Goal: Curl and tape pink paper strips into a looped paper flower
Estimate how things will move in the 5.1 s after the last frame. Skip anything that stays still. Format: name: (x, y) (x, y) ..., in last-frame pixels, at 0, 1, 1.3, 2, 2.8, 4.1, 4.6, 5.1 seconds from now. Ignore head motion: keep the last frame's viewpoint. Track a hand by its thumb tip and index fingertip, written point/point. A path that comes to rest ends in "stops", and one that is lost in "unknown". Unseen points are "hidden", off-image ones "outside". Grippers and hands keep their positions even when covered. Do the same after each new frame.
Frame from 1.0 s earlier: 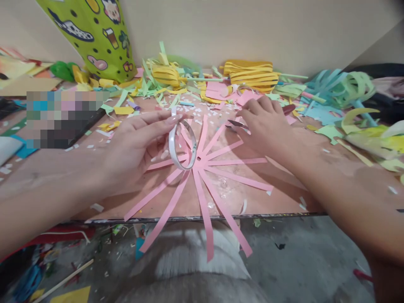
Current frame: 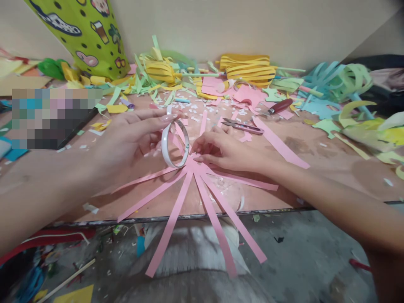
thin white tape roll: (175, 144) (176, 145) (176, 146) (178, 151) (183, 161) (208, 128) (225, 132) (209, 130)
left hand: (173, 122)/(179, 118) (175, 124)/(182, 122) (178, 127)/(181, 129) (180, 132)/(185, 131) (195, 149)/(200, 148) unknown
right hand: (197, 157)/(193, 153) (195, 161)/(197, 159) (197, 157)/(205, 157) (242, 90)/(228, 89) (201, 149)/(194, 137) (216, 131)/(207, 125) (197, 170)/(194, 149) (213, 138)/(201, 107)

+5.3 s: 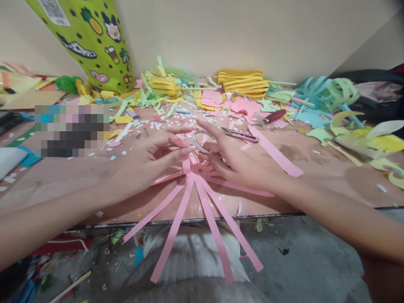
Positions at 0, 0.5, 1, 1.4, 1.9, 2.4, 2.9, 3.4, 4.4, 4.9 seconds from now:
pink paper flower with radiating strips: (198, 169) (198, 172) (197, 171) (196, 175) (198, 177) stops
thin white tape roll: (203, 141) (206, 147) (205, 148) (206, 159) (212, 159) stops
left hand: (188, 150)/(188, 155) (190, 151)/(191, 151) (185, 142)/(190, 154) (187, 157)/(191, 168) (188, 163)/(199, 173) (190, 164)/(202, 171) (189, 163)/(200, 170) (189, 162)/(203, 165) (189, 163)/(193, 175) (193, 164)/(195, 174)
right hand: (207, 158)/(193, 121) (205, 154)/(201, 158) (206, 146)/(203, 158) (200, 158)/(199, 164) (199, 159)/(199, 165) stops

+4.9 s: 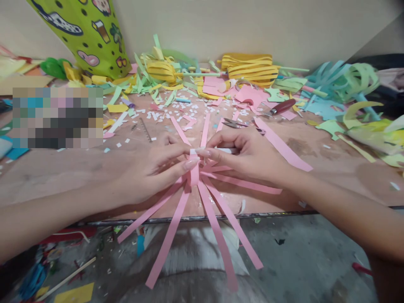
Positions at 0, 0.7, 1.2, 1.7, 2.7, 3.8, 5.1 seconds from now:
pink paper flower with radiating strips: (198, 175) (199, 173) (201, 174) (202, 168) (199, 166) (198, 164) (196, 169)
thin white tape roll: (215, 152) (211, 147) (211, 151) (205, 138) (193, 120) (193, 129) (198, 138)
small metal thread snips: (242, 125) (242, 125) (242, 125) (234, 125) (225, 112) (207, 142) (205, 151)
left hand: (194, 159)/(196, 169) (195, 164)/(197, 172) (190, 167)/(199, 165) (192, 150)/(194, 160) (182, 143)/(196, 144) (185, 143)/(194, 146) (190, 148)/(197, 157)
right hand: (199, 156)/(202, 160) (208, 150)/(193, 133) (210, 151)/(189, 138) (239, 130)/(234, 116) (231, 117)/(227, 111) (209, 138)/(199, 148) (199, 145)/(200, 160)

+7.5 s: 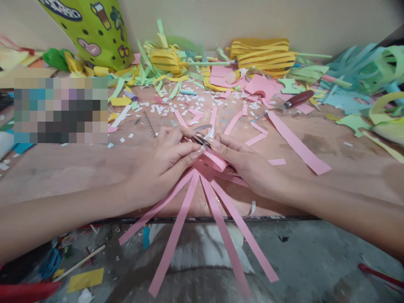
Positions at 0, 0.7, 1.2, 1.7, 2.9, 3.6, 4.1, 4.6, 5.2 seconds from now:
thin white tape roll: (204, 134) (205, 134) (207, 136) (218, 129) (213, 138) (210, 146) (215, 137) (215, 150) (216, 148)
small metal thread snips: (207, 145) (230, 127) (255, 114) (248, 123) (231, 140) (221, 155) (246, 139) (243, 151) (240, 150)
left hand: (202, 152)/(206, 161) (195, 145)/(199, 154) (192, 144)/(197, 154) (167, 121)/(166, 132) (199, 127)/(192, 131) (197, 147)/(199, 152) (203, 142)/(202, 157) (197, 152)/(200, 160) (198, 153)/(205, 162)
right hand: (204, 143)/(216, 155) (214, 141)/(228, 144) (223, 122)/(222, 116) (222, 124)/(234, 137) (233, 146)/(225, 147) (215, 159)/(200, 136) (227, 146)/(214, 142) (215, 160)/(210, 157) (214, 158)/(205, 155)

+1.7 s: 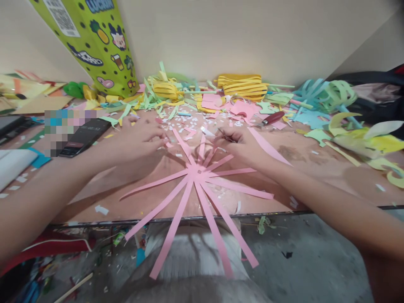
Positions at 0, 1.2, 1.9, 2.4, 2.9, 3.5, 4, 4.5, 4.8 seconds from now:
thin white tape roll: (207, 143) (205, 150) (202, 156) (205, 149) (205, 159) stops
small metal thread snips: (229, 138) (219, 151) (212, 164) (229, 150) (226, 159) stops
left hand: (167, 138)/(166, 146) (192, 142)/(187, 145) (191, 157)/(193, 161) (195, 153)/(195, 165) (191, 161)/(193, 168) (191, 161)/(197, 168) stops
right hand: (210, 139)/(220, 149) (221, 156)/(214, 157) (207, 168)/(194, 149) (215, 156)/(205, 153) (205, 167)/(201, 165) (204, 165)/(198, 163) (204, 168)/(201, 165) stops

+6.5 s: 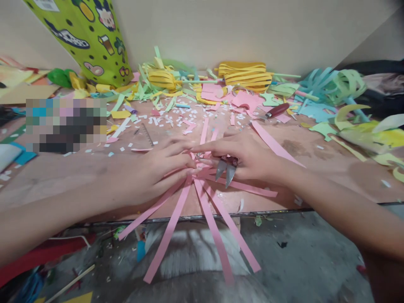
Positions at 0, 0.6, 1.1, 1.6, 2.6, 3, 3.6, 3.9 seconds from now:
pink paper flower with radiating strips: (196, 175) (196, 172) (196, 171) (194, 167) (195, 169) stops
thin white tape roll: (203, 157) (205, 155) (203, 148) (196, 132) (202, 137) stops
small metal thread snips: (227, 167) (230, 150) (237, 139) (225, 144) (203, 152) (203, 152) (201, 151) (198, 149)
left hand: (189, 168)/(194, 174) (193, 163)/(198, 169) (193, 160)/(200, 167) (189, 148)/(199, 148) (191, 159)/(206, 162) (193, 158)/(205, 161) (192, 155)/(204, 156) (192, 155)/(203, 161)
right hand: (208, 170)/(189, 150) (212, 150)/(213, 153) (217, 133)/(208, 138) unknown

